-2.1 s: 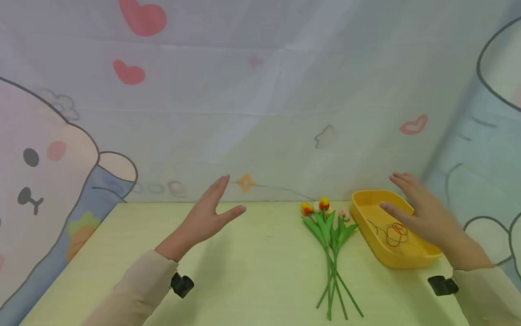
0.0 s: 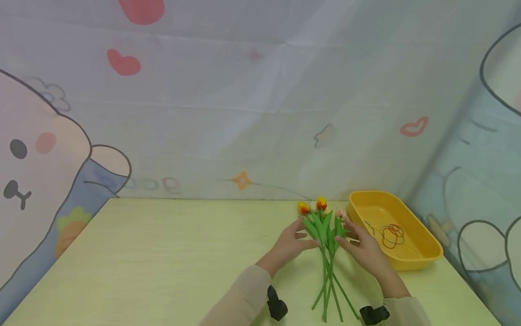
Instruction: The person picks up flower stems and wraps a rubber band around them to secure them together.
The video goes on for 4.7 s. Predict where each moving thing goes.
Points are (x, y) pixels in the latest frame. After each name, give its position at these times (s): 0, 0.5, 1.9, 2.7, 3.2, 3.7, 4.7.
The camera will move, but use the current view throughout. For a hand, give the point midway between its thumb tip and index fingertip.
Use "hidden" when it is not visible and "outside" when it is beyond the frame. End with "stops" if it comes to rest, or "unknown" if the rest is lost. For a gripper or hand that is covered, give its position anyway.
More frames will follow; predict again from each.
bunch of artificial tulips: (327, 245) (327, 246) (325, 247) (324, 247) (323, 247) (321, 242) (315, 225)
left hand: (306, 223) (311, 232) (317, 243) (319, 246) (318, 247) (317, 242) (312, 228)
right hand: (333, 223) (331, 234) (326, 247) (323, 247) (322, 247) (320, 240) (314, 228)

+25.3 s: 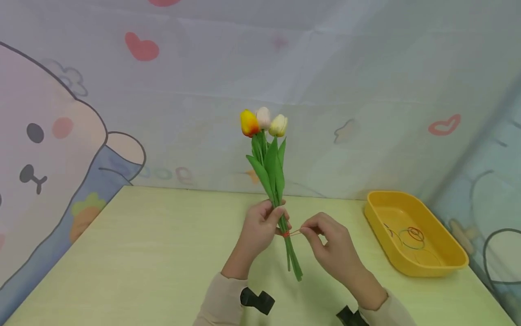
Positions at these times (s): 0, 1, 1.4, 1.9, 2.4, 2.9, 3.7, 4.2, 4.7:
bunch of artificial tulips: (275, 194) (258, 198) (254, 196) (250, 195) (251, 194) (257, 196) (277, 204) (276, 216) (265, 226)
large red rubber band: (289, 234) (280, 231) (278, 230) (277, 230) (277, 232) (279, 232) (295, 246) (288, 260) (271, 268)
left hand: (284, 206) (261, 194) (257, 193) (254, 192) (254, 192) (259, 193) (285, 208) (285, 223) (273, 233)
right hand: (296, 228) (299, 253) (299, 256) (297, 261) (295, 259) (294, 252) (296, 244) (289, 257) (282, 271)

